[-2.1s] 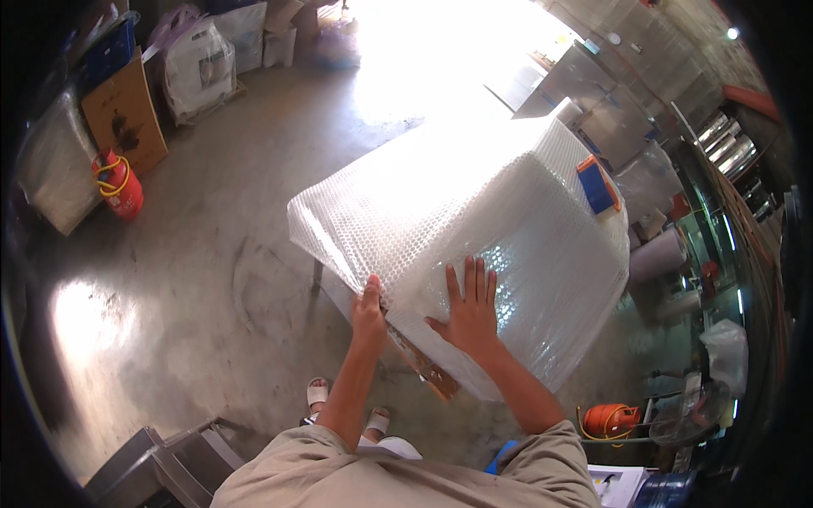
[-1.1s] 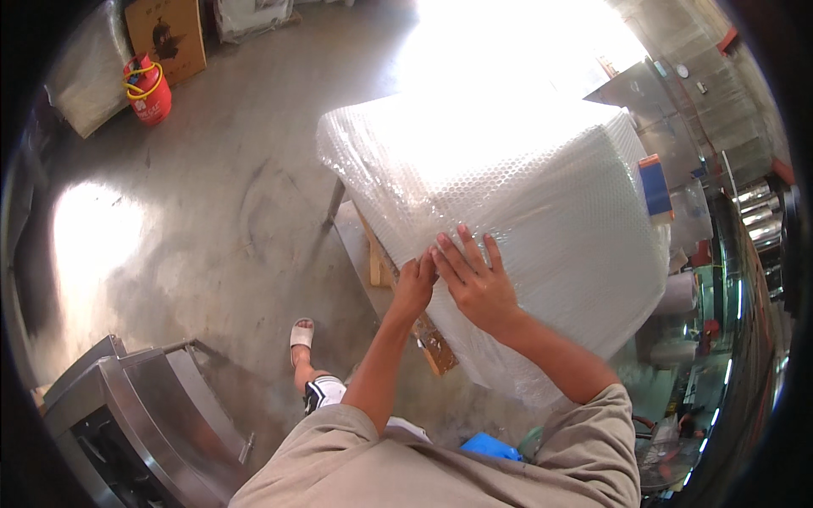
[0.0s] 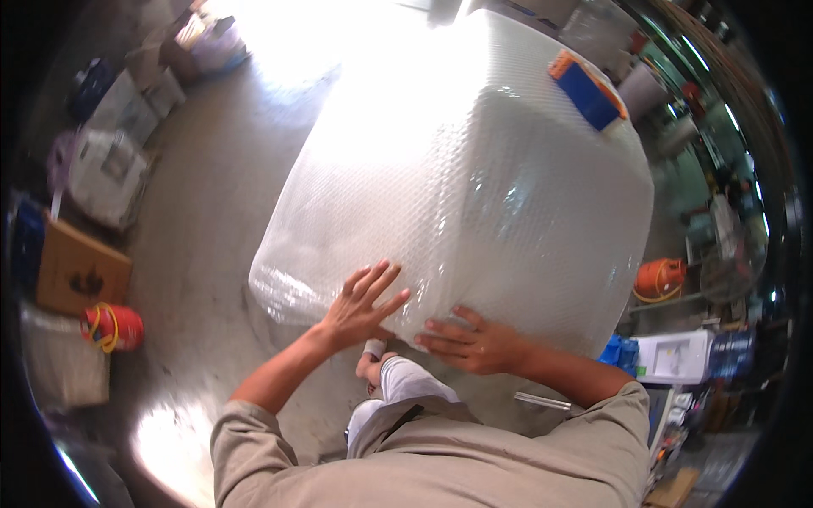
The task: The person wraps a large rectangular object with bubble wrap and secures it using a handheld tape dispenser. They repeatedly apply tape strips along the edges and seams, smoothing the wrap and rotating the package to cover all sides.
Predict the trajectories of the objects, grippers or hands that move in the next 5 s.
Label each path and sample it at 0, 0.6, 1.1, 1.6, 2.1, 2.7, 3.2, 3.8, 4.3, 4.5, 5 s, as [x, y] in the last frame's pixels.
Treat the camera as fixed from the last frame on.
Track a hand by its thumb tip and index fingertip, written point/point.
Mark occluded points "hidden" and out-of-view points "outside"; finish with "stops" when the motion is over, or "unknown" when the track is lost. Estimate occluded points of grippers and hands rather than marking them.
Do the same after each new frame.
orange and blue tape dispenser: [587, 91] [587, 87] [554, 205] [416, 361] [445, 357] [463, 356] [459, 357] [438, 442] [405, 414] [406, 401] [447, 346]
bubble wrap sheet: [457, 197] [457, 180] [435, 199] [450, 207] [471, 203] [488, 216] [482, 204] [474, 204] [466, 233] stops
left hand: [391, 340]/[411, 291] [398, 331]/[394, 281] [402, 328]/[395, 276] [407, 328]/[397, 280] [400, 321]/[396, 275] [392, 339]/[420, 333] [418, 327]/[442, 322] [439, 338]/[465, 332] [409, 398]/[410, 393] [400, 378]/[398, 379] [400, 283]/[392, 254]
right hand: [451, 358]/[434, 349] [588, 105]/[620, 88] [536, 252]/[570, 208] [390, 369]/[429, 378] [424, 362]/[457, 371] [449, 363]/[472, 366] [451, 360]/[469, 360] [448, 436]/[428, 442] [394, 429]/[421, 416] [389, 418]/[424, 405] [432, 361]/[462, 359]

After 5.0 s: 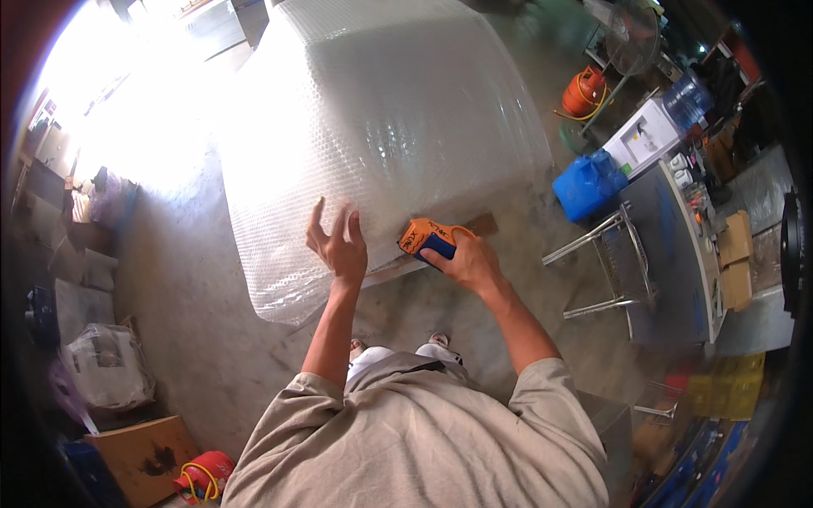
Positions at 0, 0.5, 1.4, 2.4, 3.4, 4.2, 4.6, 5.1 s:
orange and blue tape dispenser: [432, 240] [467, 234] [398, 276] [401, 281] [407, 292] [409, 259] [435, 251] [436, 256]
bubble wrap sheet: [368, 146] [384, 136] [371, 145] [359, 160] [357, 171] [363, 155] [376, 155] [377, 135]
left hand: [355, 215]/[332, 199] [422, 243]/[437, 220] [349, 282]/[357, 291] [363, 276]/[366, 265] [363, 282]/[371, 272] [360, 269]/[365, 268] [416, 288]/[425, 264] [399, 258]/[419, 236]
right hand: [425, 253]/[450, 239] [461, 238]/[476, 241] [393, 290]/[414, 271] [393, 298]/[418, 278] [398, 309]/[422, 286] [400, 270]/[422, 254] [428, 259]/[447, 256] [426, 260]/[442, 255]

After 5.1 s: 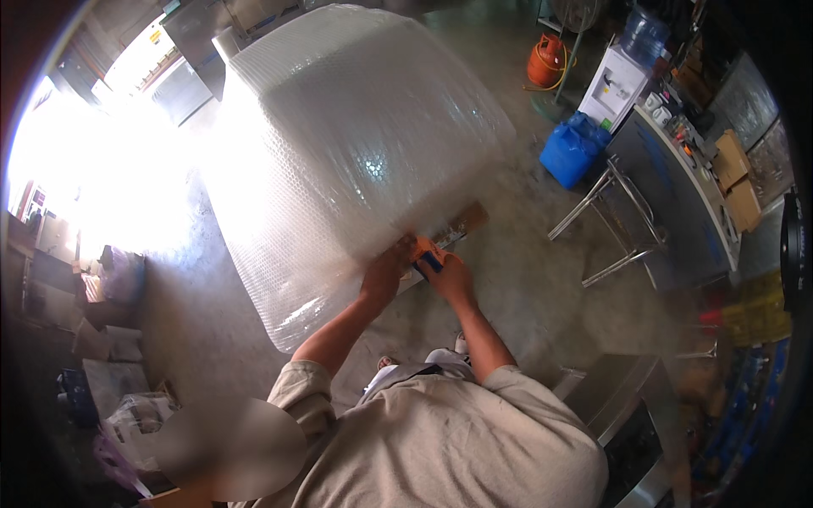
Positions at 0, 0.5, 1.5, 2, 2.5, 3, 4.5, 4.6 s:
orange and blue tape dispenser: [428, 257] [463, 260] [407, 294] [457, 296] [435, 303] [364, 301] [423, 327] [418, 327]
bubble wrap sheet: [343, 159] [341, 161] [347, 157] [345, 163] [345, 163] [349, 184] [334, 192] [334, 192]
left hand: [394, 268]/[408, 242] [394, 271]/[403, 242] [379, 278]/[394, 253] [415, 283]/[413, 270] [338, 315]/[344, 308] [351, 313]/[356, 307] [346, 334]/[355, 329] [339, 335]/[349, 330]
right hand: [419, 262]/[435, 255] [467, 249]/[456, 263] [396, 279]/[402, 301] [455, 294]/[462, 299] [433, 305]/[441, 306] [358, 308]/[372, 292] [419, 319]/[421, 331] [412, 323]/[418, 331]

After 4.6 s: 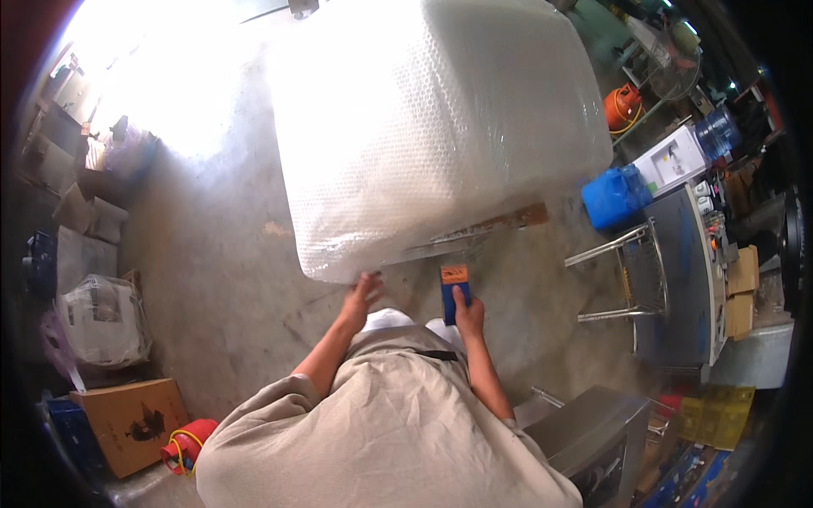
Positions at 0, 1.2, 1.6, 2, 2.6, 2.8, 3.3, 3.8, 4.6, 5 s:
orange and blue tape dispenser: [455, 292] [406, 266] [423, 285] [358, 284] [390, 298] [396, 308] [405, 317] [372, 303] [368, 276] [362, 278]
bubble wrap sheet: [426, 127] [424, 131] [422, 131] [410, 143] [405, 164] [405, 164] [405, 164] [405, 164] [405, 164] [401, 156]
left hand: [373, 274]/[379, 272] [353, 265]/[355, 273] [351, 272]/[349, 272] [346, 280]/[340, 279] [351, 288]/[348, 292] [360, 293]/[368, 289] [376, 325]/[386, 318] [312, 253]/[311, 252] [342, 303]/[353, 289] [324, 278]/[342, 263]
right hand: [454, 286]/[450, 296] [401, 263]/[414, 274] [420, 273]/[423, 295] [355, 291]/[372, 280] [383, 311]/[402, 294] [389, 328]/[410, 304] [395, 347]/[413, 314] [364, 314]/[388, 303] [364, 282]/[380, 277] [363, 278]/[373, 287]

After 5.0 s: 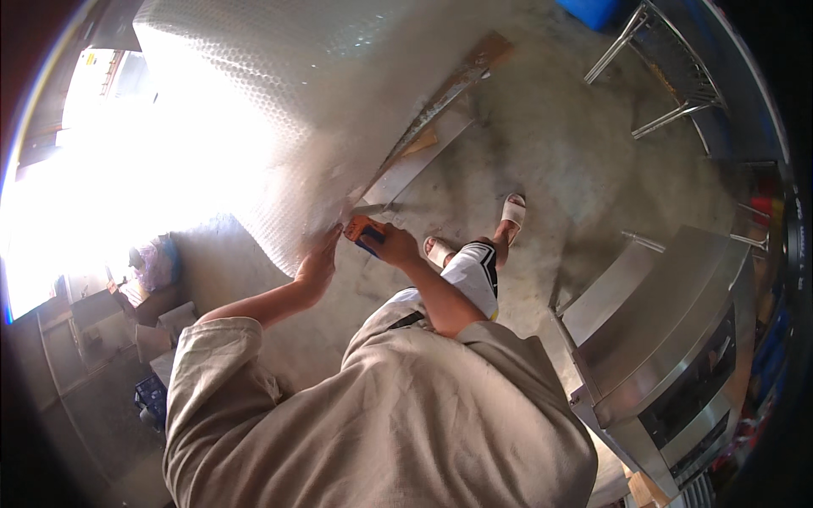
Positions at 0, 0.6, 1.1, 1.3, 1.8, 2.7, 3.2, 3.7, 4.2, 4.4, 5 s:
orange and blue tape dispenser: [366, 234] [467, 232] [544, 113] [538, 30] [447, 99] [502, 1] outside [595, 32] [580, 5] outside outside
bubble wrap sheet: [299, 108] [296, 60] [304, 35] stops
left hand: [323, 262]/[331, 237] [335, 242]/[341, 225] [423, 149]/[422, 110] outside [309, 47]/[288, 27] [356, 101]/[330, 70] [478, 7]/outside outside outside outside outside
right hand: [364, 235]/[384, 233] [466, 218]/[473, 239] [567, 104]/[549, 103] [560, 21]/[540, 28] [447, 131]/[455, 83] [497, 21]/outside outside [593, 18]/[604, 41] [584, 4]/[581, 13] outside outside

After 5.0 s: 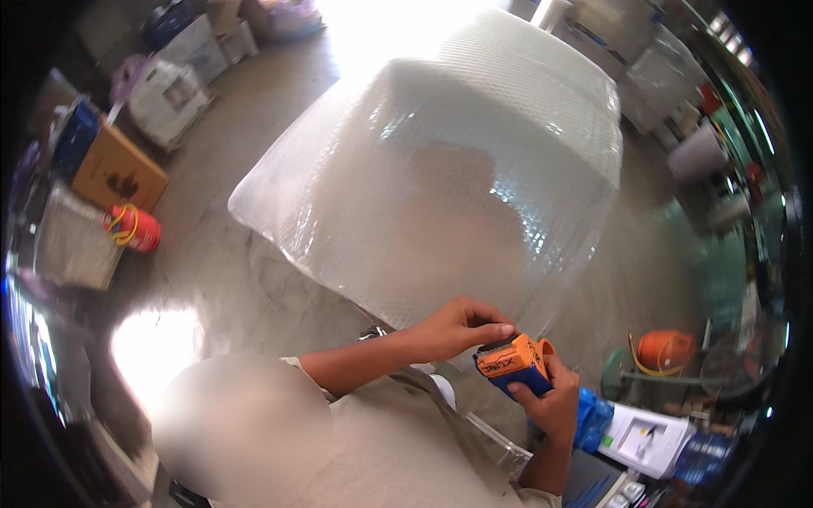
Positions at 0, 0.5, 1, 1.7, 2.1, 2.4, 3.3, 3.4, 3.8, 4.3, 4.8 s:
orange and blue tape dispenser: [514, 363] [425, 345] [313, 292] [312, 293] [309, 298] [299, 302] [321, 250] [329, 253] [396, 263] [403, 241] [375, 217]
left hand: [507, 328]/[512, 335] [383, 322]/[402, 323] [266, 262]/[285, 258] [254, 302]/[262, 299] [259, 305]/[264, 300] [258, 263]/[267, 268] [294, 239]/[289, 229] [293, 235]/[280, 217] [351, 285]/[355, 250] [361, 290]/[366, 253] [355, 286]/[369, 249]
right hand: [505, 385]/[532, 364] [422, 374]/[448, 337] [311, 318]/[328, 281] [325, 312]/[306, 282] [322, 313]/[305, 287] [311, 319]/[299, 291] [312, 260]/[353, 245] [323, 261]/[364, 247] [386, 267]/[437, 264] [388, 270]/[419, 262] [357, 231]/[410, 213]

